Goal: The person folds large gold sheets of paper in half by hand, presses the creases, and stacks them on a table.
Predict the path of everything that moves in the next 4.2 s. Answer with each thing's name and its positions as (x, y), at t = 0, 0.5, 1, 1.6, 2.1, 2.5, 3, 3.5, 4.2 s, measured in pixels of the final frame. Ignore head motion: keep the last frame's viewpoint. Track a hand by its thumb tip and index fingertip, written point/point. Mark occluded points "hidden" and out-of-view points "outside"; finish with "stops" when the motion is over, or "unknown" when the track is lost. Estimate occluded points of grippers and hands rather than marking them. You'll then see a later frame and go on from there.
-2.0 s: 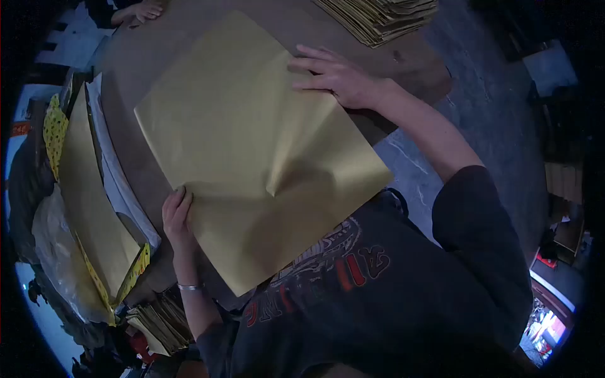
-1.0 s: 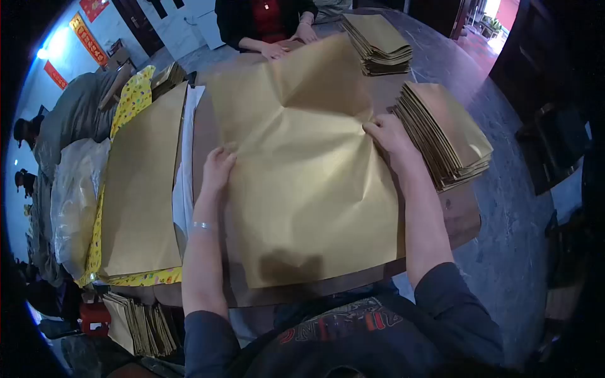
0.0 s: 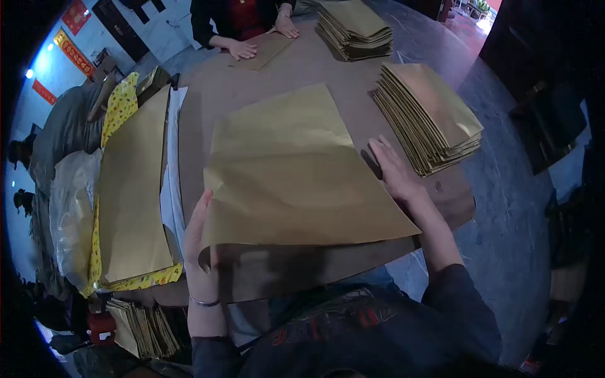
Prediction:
large gold paper sheet: (293, 175) (290, 199) (306, 206) (300, 198) (295, 193) (291, 183) (278, 152) (279, 163) (275, 165)
left hand: (202, 210)/(209, 191) (228, 243)/(205, 212) (237, 241)/(240, 235) (244, 239)/(246, 231) (231, 232)/(237, 226) (225, 205)/(218, 186) (230, 198)/(237, 203) (232, 214)/(234, 209) (232, 220)/(210, 192)
right hand: (369, 175)/(369, 141) (362, 184)/(350, 176) (372, 181)/(364, 175) (383, 153)/(366, 164) (380, 154)/(370, 155) (365, 151)/(364, 143) (353, 148)/(361, 156) stops

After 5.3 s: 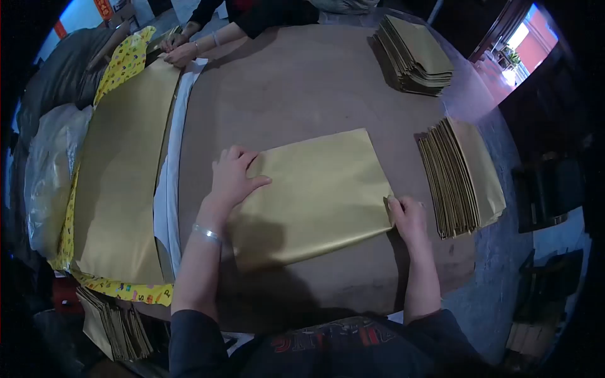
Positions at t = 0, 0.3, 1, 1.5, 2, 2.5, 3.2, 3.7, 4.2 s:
large gold paper sheet: (310, 198) (312, 197) (297, 202) (293, 203) (294, 202) (294, 201) (289, 204) (293, 204) (301, 201)
left hand: (267, 182)/(257, 154) (265, 182)/(254, 155) (269, 196)/(259, 169) (245, 191)/(227, 168) (237, 191)/(221, 173) (237, 194)/(214, 171) (254, 264)/(251, 232) (245, 270)/(247, 250) (289, 210)/(289, 192)
right hand: (391, 197)/(396, 207) (391, 198)/(400, 203) (322, 163)/(332, 139) (324, 162)/(333, 140) unknown

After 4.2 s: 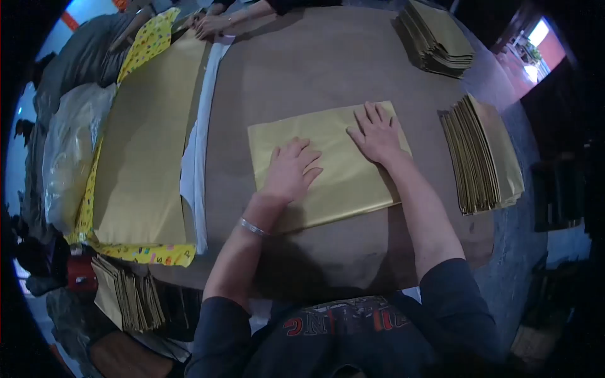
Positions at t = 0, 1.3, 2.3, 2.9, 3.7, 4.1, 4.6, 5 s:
large gold paper sheet: (329, 165) (344, 166) (334, 169) (342, 166) (328, 172) (329, 172) (331, 174) (338, 180)
left hand: (317, 172)/(318, 155) (317, 172)/(318, 152) (290, 226)/(283, 196) (283, 223)/(277, 194) (394, 218)/(390, 187) (316, 230)/(309, 199) (280, 243)/(284, 230) (244, 213)/(238, 201)
right hand: (350, 130)/(360, 110) (406, 173)/(422, 150) (360, 170)/(363, 146) (272, 206)/(279, 171) (395, 175)/(403, 153) (401, 172)/(409, 151) (390, 186)/(396, 156) (356, 196)/(354, 190)

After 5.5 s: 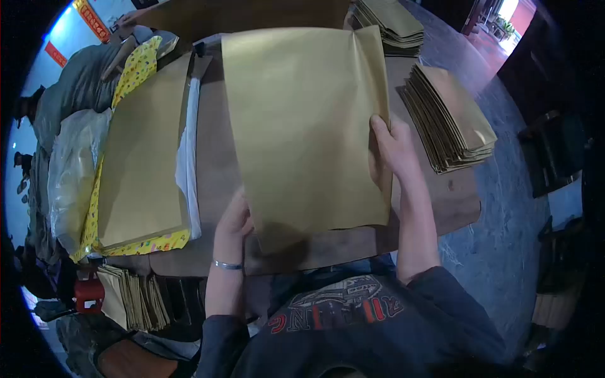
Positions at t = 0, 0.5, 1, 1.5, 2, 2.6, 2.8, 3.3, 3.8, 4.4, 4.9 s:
large gold paper sheet: (310, 132) (320, 183) (308, 196) (318, 183) (328, 144) (325, 207) (331, 226) (323, 203) (326, 197) (326, 189) (326, 188)
left hand: (239, 190)/(261, 170) (282, 203)/(263, 182) (260, 202)/(252, 187) (281, 148)/(277, 145) (302, 117)/(307, 114) (259, 210)/(264, 201) (276, 255)/(281, 246) (276, 251)/(274, 235) (280, 224)/(273, 210) (313, 173)/(313, 151) (319, 167)/(320, 156)
right hand: (373, 116)/(373, 118) (388, 182)/(379, 156) (372, 190)/(360, 183) (378, 194)/(363, 183) (387, 154)/(392, 139) (388, 187)/(385, 172) (382, 237)/(374, 225) (381, 231)/(382, 226) (382, 215)/(385, 202) (379, 205)/(379, 201) (378, 200)/(381, 193)

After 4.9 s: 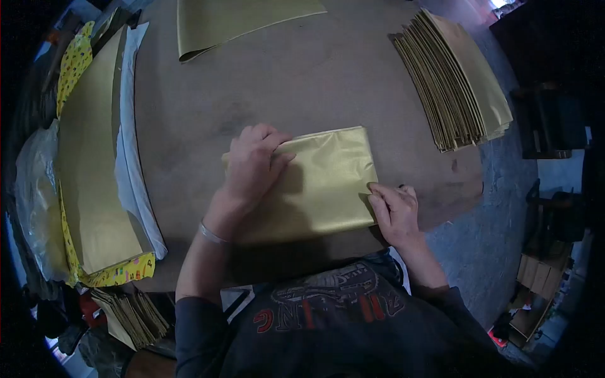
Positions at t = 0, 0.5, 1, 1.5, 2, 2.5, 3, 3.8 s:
left hand: (288, 156)/(288, 140) (286, 148)/(287, 141) (287, 147)/(287, 142) (320, 204)/(317, 172) (280, 195)/(262, 156) (279, 195)/(262, 158) (348, 218)/(336, 180) (303, 225)/(285, 194)
right hand: (370, 198)/(373, 186) (373, 196)/(372, 188) (359, 178)/(364, 155) (323, 186)/(322, 150) (309, 188)/(314, 148) (340, 200)/(345, 162) (341, 198)/(342, 161) (302, 260)/(299, 214)

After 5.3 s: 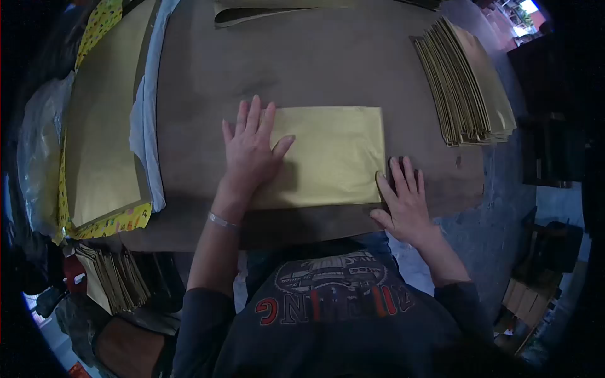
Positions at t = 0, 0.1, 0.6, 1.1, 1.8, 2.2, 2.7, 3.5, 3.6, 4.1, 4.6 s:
large gold paper sheet: (317, 157) (316, 157) (316, 157) (320, 158) (374, 107) hidden (488, 77) (481, 70) stops
large gold paper sheet: (106, 118) (106, 118) (106, 118) (106, 118) (106, 118) (106, 118) (106, 118) (106, 118) (106, 118) (63, 182) (64, 181)
left hand: (288, 139)/(270, 106) (289, 138)/(270, 106) (290, 139)/(268, 106) (312, 205)/(328, 184) (199, 148)/(197, 145) (241, 162)/(241, 148) (251, 168)/(249, 155) (132, 201)/(116, 185) (132, 198)/(116, 184) (119, 185)/(117, 186) (128, 195)/(114, 185)
right hand: (371, 213)/(379, 177) (369, 186)/(383, 151) (367, 82)/(379, 63) (370, 138)/(376, 108) (474, 124)/(472, 109) unknown

